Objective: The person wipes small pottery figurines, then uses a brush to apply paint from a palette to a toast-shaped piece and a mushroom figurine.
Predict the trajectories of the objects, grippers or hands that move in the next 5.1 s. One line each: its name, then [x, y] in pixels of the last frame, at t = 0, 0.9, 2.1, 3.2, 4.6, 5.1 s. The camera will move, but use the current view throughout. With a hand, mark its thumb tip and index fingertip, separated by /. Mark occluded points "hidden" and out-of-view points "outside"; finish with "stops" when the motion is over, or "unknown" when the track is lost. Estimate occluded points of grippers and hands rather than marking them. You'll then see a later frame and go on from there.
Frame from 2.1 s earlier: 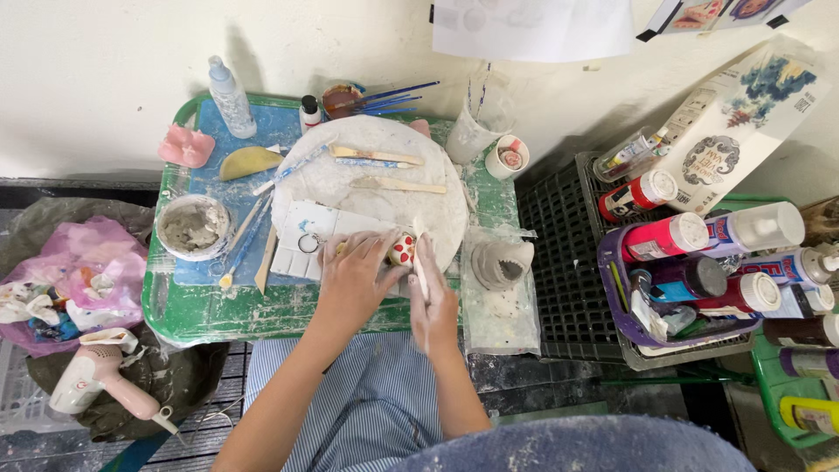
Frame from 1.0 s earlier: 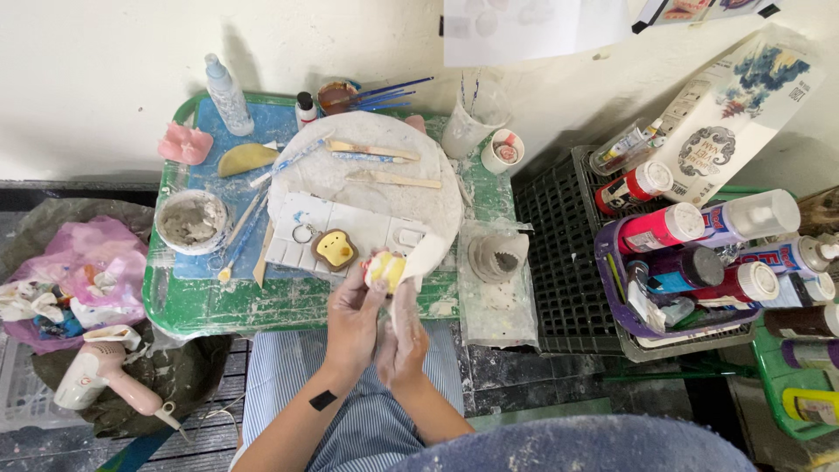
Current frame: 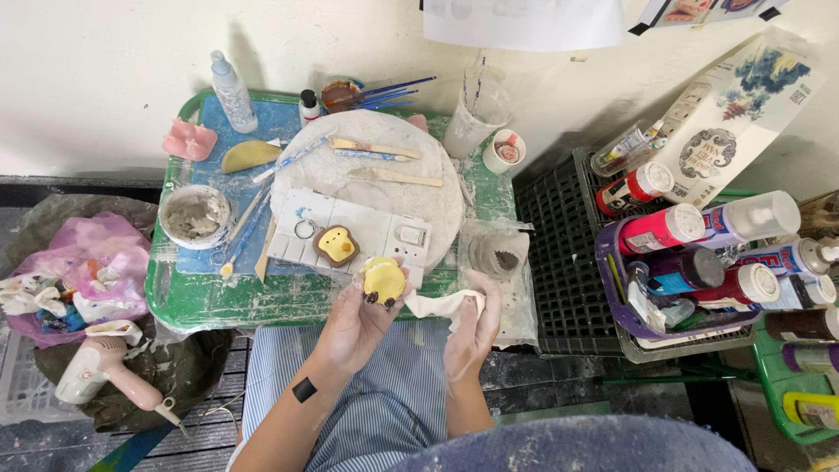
red-spotted mushroom figurine: [383, 281] [394, 289] [407, 288] [416, 293] [397, 283] [401, 289]
white wiping tissue: [443, 304] [442, 305] [441, 307] [449, 309] [434, 308] [465, 290]
left hand: [358, 274]/[391, 260] [373, 286]/[405, 273] [421, 310]/[393, 259] [426, 314]/[405, 268] [403, 302]/[379, 256] [410, 304]/[401, 265]
right hand: [473, 302]/[469, 281] [465, 298]/[480, 281] [430, 303]/[426, 291] [440, 301]/[444, 295] [402, 301]/[423, 286] [457, 271]/[450, 276]

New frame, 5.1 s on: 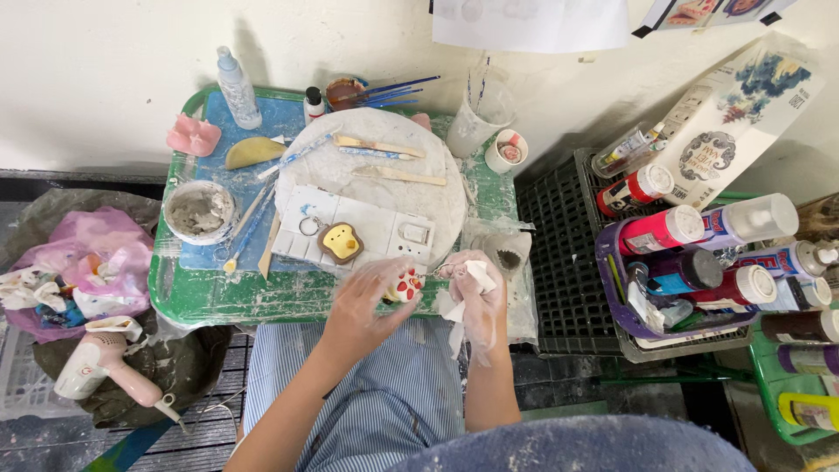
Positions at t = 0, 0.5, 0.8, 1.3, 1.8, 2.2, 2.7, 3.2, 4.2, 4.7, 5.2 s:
red-spotted mushroom figurine: [405, 285] [419, 293] [423, 280] [421, 269] [405, 244] [409, 241] [409, 239] [408, 239] [406, 234] [408, 231] [412, 230]
toast-shaped figurine: [341, 243] [341, 243] [341, 243] [341, 243] [341, 243] [345, 243] [359, 240] [362, 240] [352, 239] stops
white wiping tissue: [469, 286] [468, 281] [473, 274] [475, 262] [450, 224] [457, 222] [430, 260] [432, 261] [424, 254] [431, 251] [432, 244]
left hand: [414, 299]/[406, 260] [422, 295]/[420, 280] [419, 290]/[421, 267] [426, 278]/[420, 261] [347, 266]/[326, 225] [355, 266]/[339, 221] [356, 259]/[343, 197] [354, 256]/[363, 214] [333, 239]/[331, 220] [335, 266]/[328, 232] [349, 279]/[355, 217]
right hand: [461, 267]/[454, 272] [451, 261]/[440, 269] [456, 253]/[447, 261] [457, 242]/[449, 246] [431, 214]/[426, 217] [443, 220]/[450, 205] [400, 261]/[416, 221] [403, 260]/[419, 224] [396, 258]/[416, 214] [406, 253]/[421, 215] [407, 251]/[418, 210]

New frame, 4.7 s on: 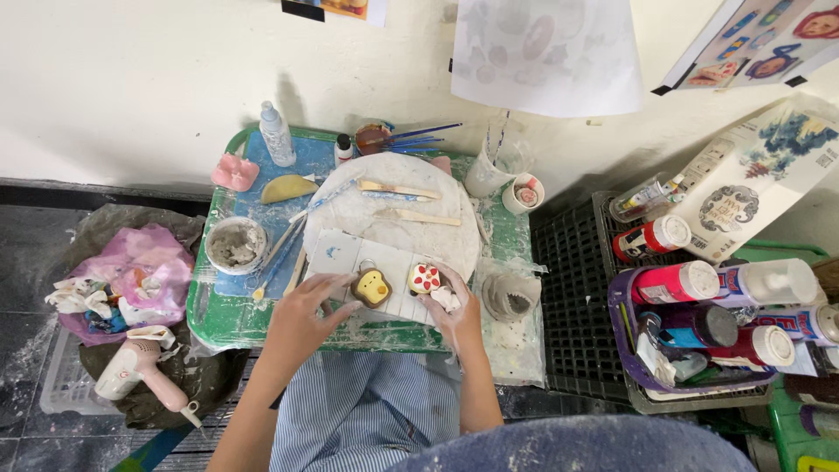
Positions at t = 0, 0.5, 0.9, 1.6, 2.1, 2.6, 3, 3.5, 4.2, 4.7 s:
red-spotted mushroom figurine: [423, 278] [427, 278] [459, 259] [472, 245] [459, 244] stops
toast-shaped figurine: [371, 287] [374, 290] [368, 295] [314, 282] [313, 280] [319, 300] [330, 305] [323, 307] [304, 303] [314, 281]
white wiping tissue: [444, 299] [446, 292] [480, 278] [482, 265] [449, 278] [387, 286] [389, 283] [399, 268] [380, 306] [426, 296]
white folding paint palette: [387, 271] [387, 271] [387, 271] [387, 271] [387, 271] [359, 270] [356, 266] [375, 294] [364, 280] [401, 281]
left hand: [353, 310]/[349, 278] [365, 323]/[374, 265] [375, 321]/[374, 275] [312, 301]/[312, 265] [285, 280]/[322, 263] [318, 300]/[338, 294] [329, 306]/[347, 298] [322, 302]/[341, 298] [297, 295]/[316, 290] [320, 299]/[310, 266]
right hand: [420, 299]/[436, 263] [421, 297]/[434, 260] [453, 272]/[467, 246] [466, 260]/[484, 232] [420, 278]/[445, 244] [372, 314]/[376, 258] [370, 306]/[375, 260] [383, 269]/[389, 248] [369, 323]/[372, 258] [410, 322]/[412, 256]

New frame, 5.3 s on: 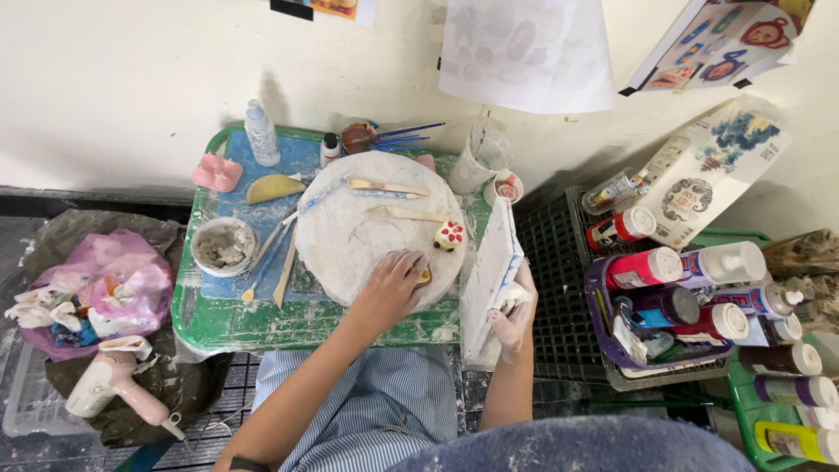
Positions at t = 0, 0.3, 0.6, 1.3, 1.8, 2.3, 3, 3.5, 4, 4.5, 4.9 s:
white wiping tissue: [510, 299] [406, 283] [344, 280] [374, 183] [371, 154] [420, 178] [277, 332] [291, 280] [300, 282] stops
white folding paint palette: [490, 279] [378, 277] [310, 267] [297, 220] [349, 200] [349, 196] [349, 196] [349, 196] [349, 196] [343, 198] [315, 213]
thin blue paintbrush: [406, 130] [406, 130] [406, 130] [406, 130] [406, 130] [406, 130] [406, 130] [406, 130] [406, 130] [394, 133] [411, 111]
left hand: [421, 293]/[424, 257] [376, 321]/[371, 256] [335, 318]/[328, 268] [307, 277]/[302, 247] [297, 252]/[286, 229] [294, 263]/[275, 233] [273, 335]/[274, 323] [296, 297]/[293, 281] [290, 266]/[275, 247] [285, 187]/[264, 163] [236, 190]/[230, 176]
right hand: [493, 313]/[505, 250] [389, 307]/[393, 238] [326, 301]/[323, 228] [372, 196]/[356, 170] [381, 160]/[361, 142] [411, 173]/[411, 163] [280, 344]/[279, 323] [405, 310]/[405, 303] [448, 170]/[449, 153] [419, 127]/[423, 126] [473, 114]/[472, 102]

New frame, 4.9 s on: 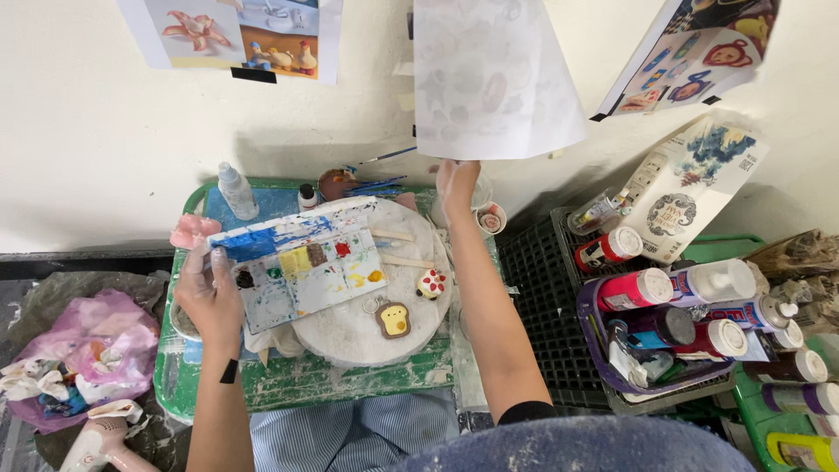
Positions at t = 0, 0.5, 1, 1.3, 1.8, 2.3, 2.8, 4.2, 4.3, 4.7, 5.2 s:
thin blue paintbrush: [388, 155] [402, 156] [391, 162] [398, 158] [393, 153] [394, 150] [396, 152] [382, 229] [385, 258] [302, 281] [266, 289]
long dark blue paintbrush: hidden hidden hidden hidden hidden [344, 144] [348, 99] [317, 144] stops
left hand: [218, 251]/[211, 237] [210, 257]/[212, 249] [187, 263]/[186, 240] [332, 159]/[329, 155] [354, 186]/[345, 176] [292, 154]/[291, 154] [334, 159]/[331, 151] [211, 347]/[204, 327] [226, 360]/[214, 340] [256, 346]/[237, 323] [264, 352]/[235, 324]
right hand: [450, 150]/[447, 139] [450, 141]/[448, 135] [431, 143]/[425, 140] [431, 149]/[423, 143] [422, 144]/[418, 140] [429, 149]/[423, 141] [421, 143]/[415, 135] [430, 218]/[426, 218] [390, 254]/[400, 244] [314, 268]/[302, 266] [282, 273]/[272, 278]

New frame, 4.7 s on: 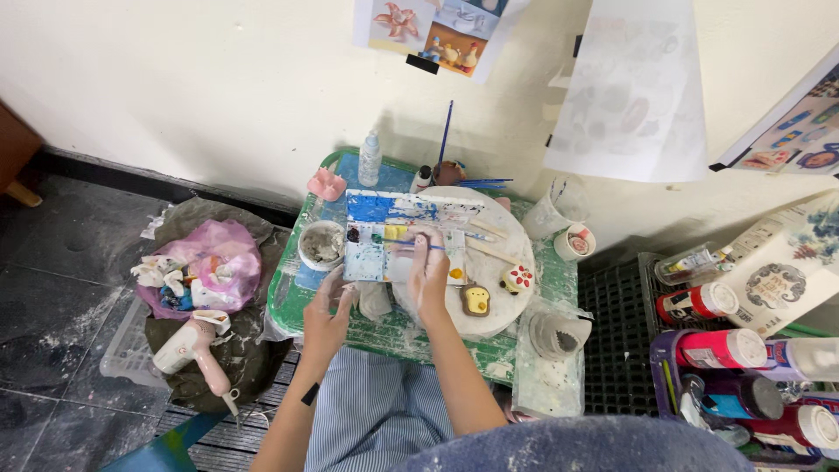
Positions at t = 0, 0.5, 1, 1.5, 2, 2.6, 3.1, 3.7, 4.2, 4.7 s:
thin blue paintbrush: [412, 244] [387, 239] [395, 242] [493, 283] [527, 323] [554, 310] [546, 323] stops
left hand: [350, 290]/[340, 265] [354, 298]/[338, 266] [355, 299]/[338, 267] [360, 314]/[348, 294] [430, 341]/[431, 323] [460, 326]/[462, 309] [457, 323]/[460, 313] stops
right hand: [419, 237]/[409, 233] [397, 232]/[386, 234] [406, 233]/[397, 239] [501, 285]/[492, 280] [524, 319]/[521, 310] [528, 303]/[517, 304] [520, 312]/[512, 314] stops

